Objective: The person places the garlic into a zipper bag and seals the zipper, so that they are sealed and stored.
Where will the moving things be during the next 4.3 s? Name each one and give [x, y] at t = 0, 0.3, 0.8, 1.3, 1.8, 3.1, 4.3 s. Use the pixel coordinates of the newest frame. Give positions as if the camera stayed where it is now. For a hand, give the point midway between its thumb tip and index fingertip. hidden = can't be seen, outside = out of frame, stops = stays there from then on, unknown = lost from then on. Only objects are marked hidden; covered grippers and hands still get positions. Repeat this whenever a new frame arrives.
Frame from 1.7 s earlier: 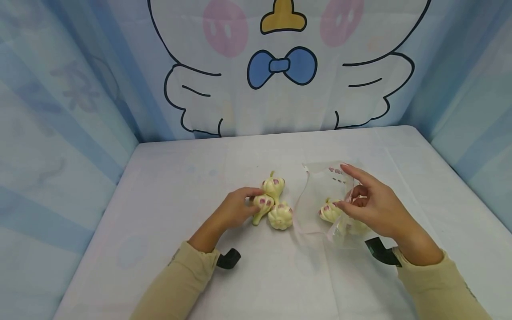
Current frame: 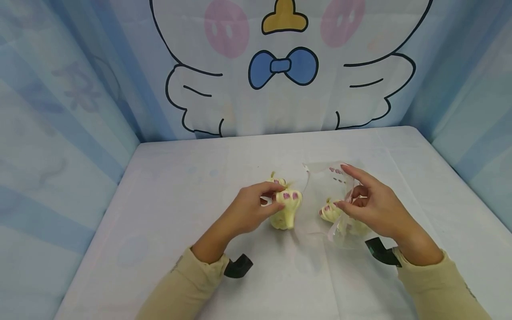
garlic bulb: [290, 201] [304, 202] [314, 206] [317, 208] [320, 214] [327, 217] [326, 216]
left hand: [286, 197] [300, 200] [310, 202] [313, 206] [313, 216] [318, 217] [280, 206]

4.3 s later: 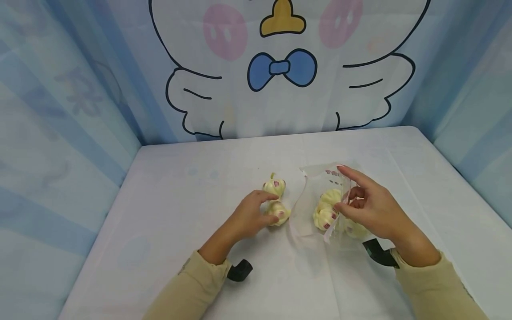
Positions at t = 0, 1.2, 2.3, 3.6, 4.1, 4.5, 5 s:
garlic bulb: [278, 212] [274, 210] [281, 208] [310, 216] [312, 216] [314, 217] [321, 214]
left hand: [280, 208] [277, 211] [282, 209] [310, 212] [310, 214] [309, 214] [316, 213]

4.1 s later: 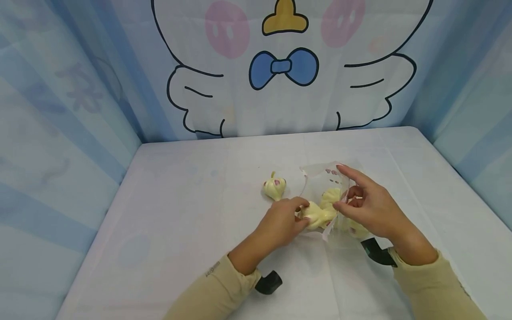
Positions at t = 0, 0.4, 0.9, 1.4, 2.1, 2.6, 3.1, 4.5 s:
garlic bulb: [313, 215] [315, 216] [321, 213] [325, 212] stops
left hand: [311, 213] [310, 213] [317, 212] [320, 213] [313, 212] [292, 201] [280, 189] [272, 184]

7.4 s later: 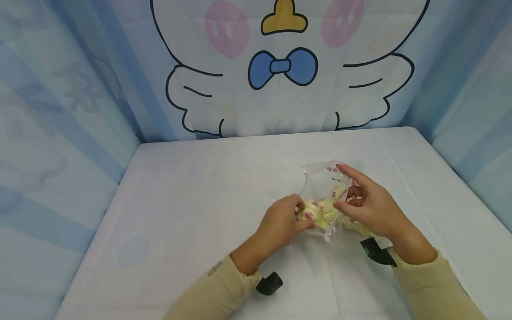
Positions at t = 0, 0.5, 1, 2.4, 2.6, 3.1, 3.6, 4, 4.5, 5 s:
garlic bulb: [328, 211] [328, 211] [328, 211] [328, 211] [328, 211] [328, 211] [328, 211] [328, 211] [325, 190] [321, 183]
garlic bulb: [310, 212] [313, 213] [317, 213] [327, 216] [326, 218] [326, 218] [326, 218] [326, 218] [327, 217] [327, 209]
left hand: [310, 217] [309, 217] [314, 219] [323, 212] [319, 209] [303, 194] [303, 174] [304, 173] [292, 170] [281, 170]

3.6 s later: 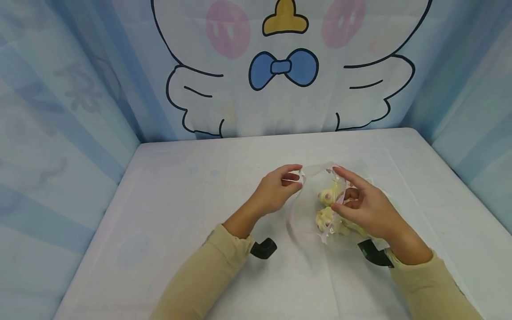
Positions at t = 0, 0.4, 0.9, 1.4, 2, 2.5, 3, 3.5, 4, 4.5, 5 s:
garlic bulb: [327, 197] [327, 197] [326, 196] [321, 189] [322, 189] [321, 188] hidden hidden hidden hidden hidden
clear plastic zipper bag: [330, 204] [330, 205] [329, 204] [325, 198] [327, 194] [327, 194] [343, 189] [345, 190] [344, 190] [342, 184] [342, 183]
left hand: [303, 175] [305, 174] [292, 171] [281, 171] [281, 177] [282, 176] [285, 178] [287, 180] [288, 181] [282, 179] [279, 179]
right hand: [332, 187] [332, 188] [334, 188] [342, 183] [346, 180] [330, 180] [292, 181] [293, 182] [296, 184] [307, 189] [311, 194]

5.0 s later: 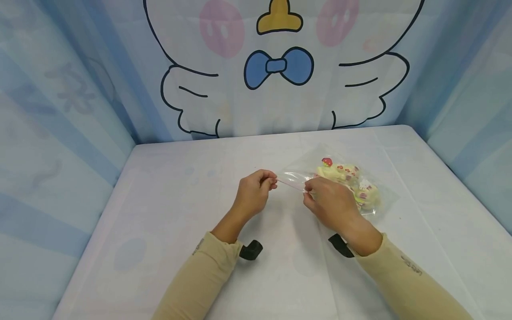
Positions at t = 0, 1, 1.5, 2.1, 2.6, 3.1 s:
clear plastic zipper bag: [338, 181] [334, 179] [327, 176] [323, 175] [318, 174] hidden
left hand: [276, 179] [271, 178] [265, 176] [262, 176] [259, 176] unknown
right hand: [307, 193] [323, 204] [332, 204] [336, 205] [341, 207] unknown

